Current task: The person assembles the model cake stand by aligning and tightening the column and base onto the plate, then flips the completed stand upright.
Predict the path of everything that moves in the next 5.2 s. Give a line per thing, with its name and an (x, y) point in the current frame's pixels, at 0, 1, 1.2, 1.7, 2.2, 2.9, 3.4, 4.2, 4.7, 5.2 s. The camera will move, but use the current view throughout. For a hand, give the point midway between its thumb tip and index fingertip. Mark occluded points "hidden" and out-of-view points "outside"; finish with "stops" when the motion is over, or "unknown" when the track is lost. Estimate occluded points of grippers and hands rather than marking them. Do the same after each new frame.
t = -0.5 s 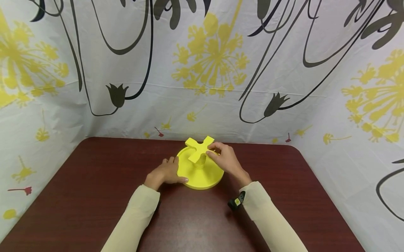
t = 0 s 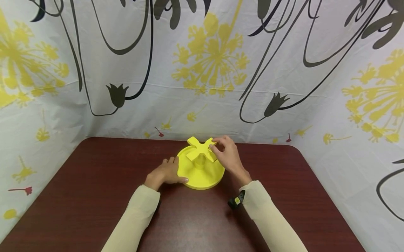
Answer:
right hand: (213, 145) (215, 146) (215, 148) (212, 151) (210, 154) (212, 146) (209, 151) (209, 152) (208, 152) (221, 163)

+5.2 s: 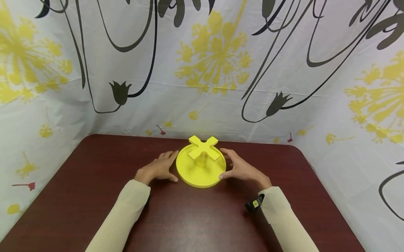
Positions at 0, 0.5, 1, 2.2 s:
yellow cross-shaped base: (204, 147) (204, 147) (204, 144) (205, 121)
round yellow plate with column: (201, 168) (201, 168) (202, 166) (205, 145)
left hand: (182, 164) (188, 166) (188, 167) (185, 146)
right hand: (223, 162) (222, 167) (223, 165) (233, 147)

